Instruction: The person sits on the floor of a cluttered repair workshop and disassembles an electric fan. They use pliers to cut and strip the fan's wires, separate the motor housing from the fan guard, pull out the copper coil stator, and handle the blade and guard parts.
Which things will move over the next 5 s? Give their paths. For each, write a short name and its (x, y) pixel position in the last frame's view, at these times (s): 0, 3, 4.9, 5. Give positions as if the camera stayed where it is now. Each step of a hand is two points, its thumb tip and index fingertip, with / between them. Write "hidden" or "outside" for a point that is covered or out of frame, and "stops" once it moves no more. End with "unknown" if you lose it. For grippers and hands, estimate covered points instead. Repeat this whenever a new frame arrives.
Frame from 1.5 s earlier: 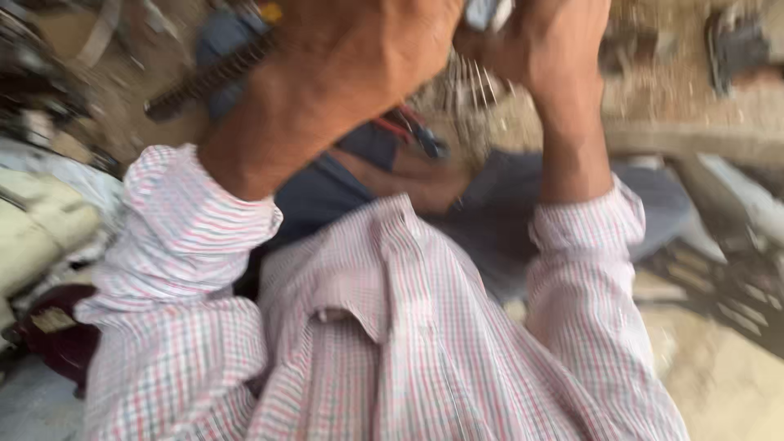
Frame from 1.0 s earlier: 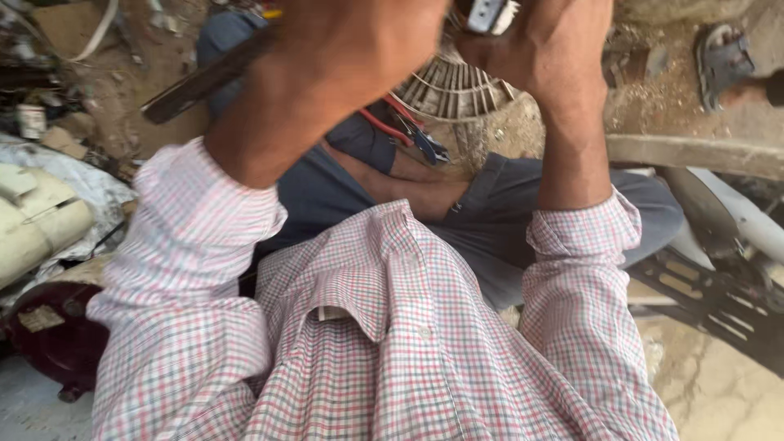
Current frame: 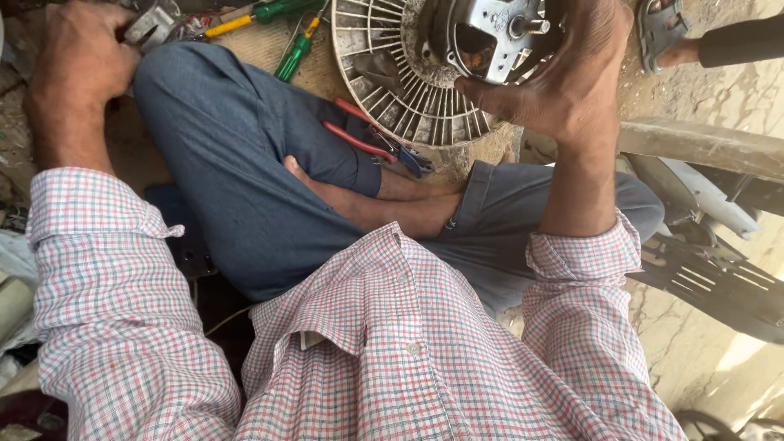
claw hammer with ribbed steel handle: (132, 33) (163, 110) (74, 104) (74, 104)
copper coil stator with colored wires: (472, 43) hidden hidden (434, 26)
silver motor end cover with cross bracket: (508, 29) (503, 45) (394, 117) (394, 117)
left hand: (132, 47)/(133, 17) (384, 65)/(436, 49) unknown
right hand: (465, 81)/outside (476, 61)/(514, 14) (466, 130)/(516, 68) (468, 126)/(519, 68)

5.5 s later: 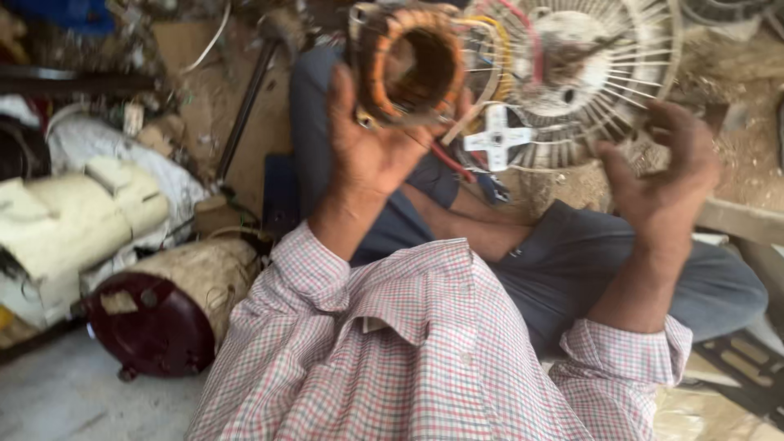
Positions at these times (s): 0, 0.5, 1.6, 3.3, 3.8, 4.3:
copper coil stator with colored wires: (410, 67) (397, 90) (367, 92) (358, 97) (363, 101) (369, 103)
silver motor end cover with cross bracket: (496, 137) (496, 137) (497, 141) (616, 73) (616, 75) (609, 72)
left hand: (312, 58)/(391, 19) (311, 119)/(420, 92) (328, 115)/(362, 72) (335, 115)/(351, 79) (338, 116)/(354, 84) (346, 116)/(360, 84)
right hand: (602, 144)/(651, 108) (648, 144)/(687, 113) (470, 177)/(536, 94) (611, 126)/(730, 35) (613, 128)/(737, 33) (571, 109)/(687, 34)

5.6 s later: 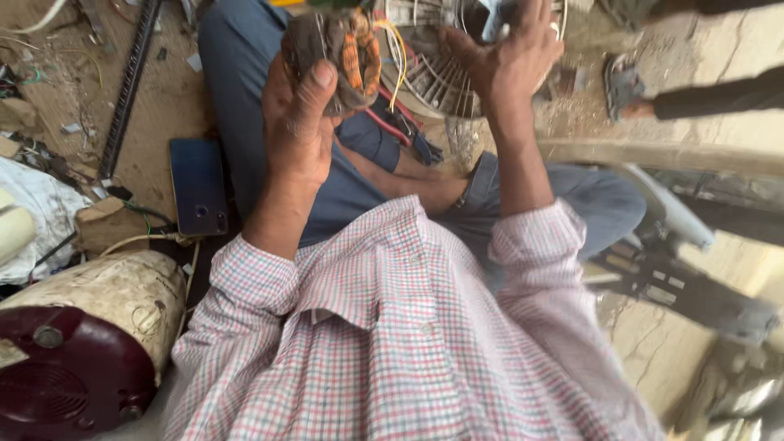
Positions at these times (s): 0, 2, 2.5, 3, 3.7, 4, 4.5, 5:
copper coil stator with colored wires: (337, 61) (303, 60) (293, 41) (285, 42) (485, 51) (489, 116) (467, 93) (468, 104)
silver motor end cover with cross bracket: (490, 17) outside hidden hidden hidden hidden hidden hidden
left hand: (320, 71)/(320, 30) (290, 62)/(283, 27) (250, 55)/(295, 14) (243, 57)/(304, 21) (404, 67)/(470, 41) (440, 80)/(490, 92) (465, 99)/(463, 61) (470, 93)/(484, 68)
right hand: (455, 37)/outside outside unknown

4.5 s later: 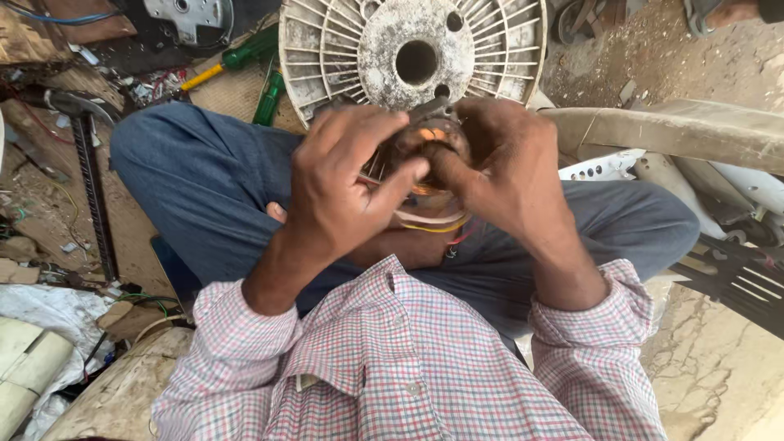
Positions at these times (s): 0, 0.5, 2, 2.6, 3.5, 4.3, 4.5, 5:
copper coil stator with colored wires: (423, 147) (420, 168) (416, 172) (419, 174) (419, 169) (421, 169) (417, 166) (421, 148)
left hand: (415, 164)/(399, 123) (423, 151)/(431, 122) (436, 162)/(423, 138) (436, 163)/(443, 135) (422, 162)/(424, 122) (399, 188)/(378, 128) (358, 135)/(357, 102) (398, 126)/(407, 95)
right hand: (447, 152)/(466, 113) (464, 175)/(462, 151) (468, 186)/(473, 170) (477, 204)/(466, 193) (485, 201)/(473, 190) (477, 193)/(472, 184) (477, 194)/(470, 184) (480, 189)/(476, 174)

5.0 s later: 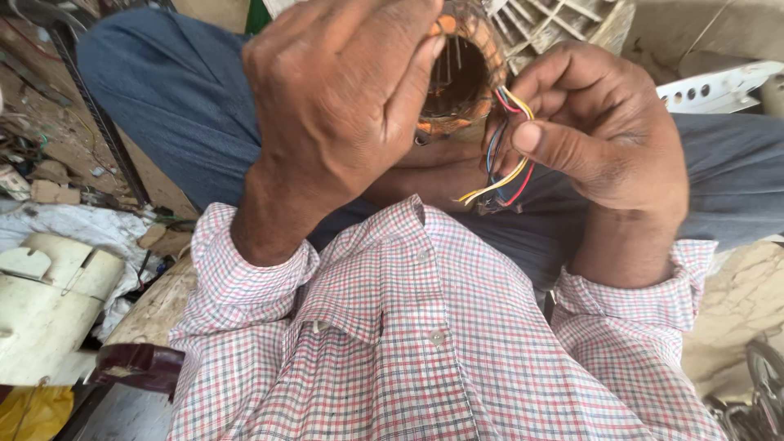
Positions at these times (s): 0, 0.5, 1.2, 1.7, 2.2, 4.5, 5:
copper coil stator with colored wires: (451, 67) outside outside stops
left hand: (412, 40)/outside outside outside unknown
right hand: (526, 129)/(524, 107) (532, 61)/(568, 17) outside outside outside outside outside

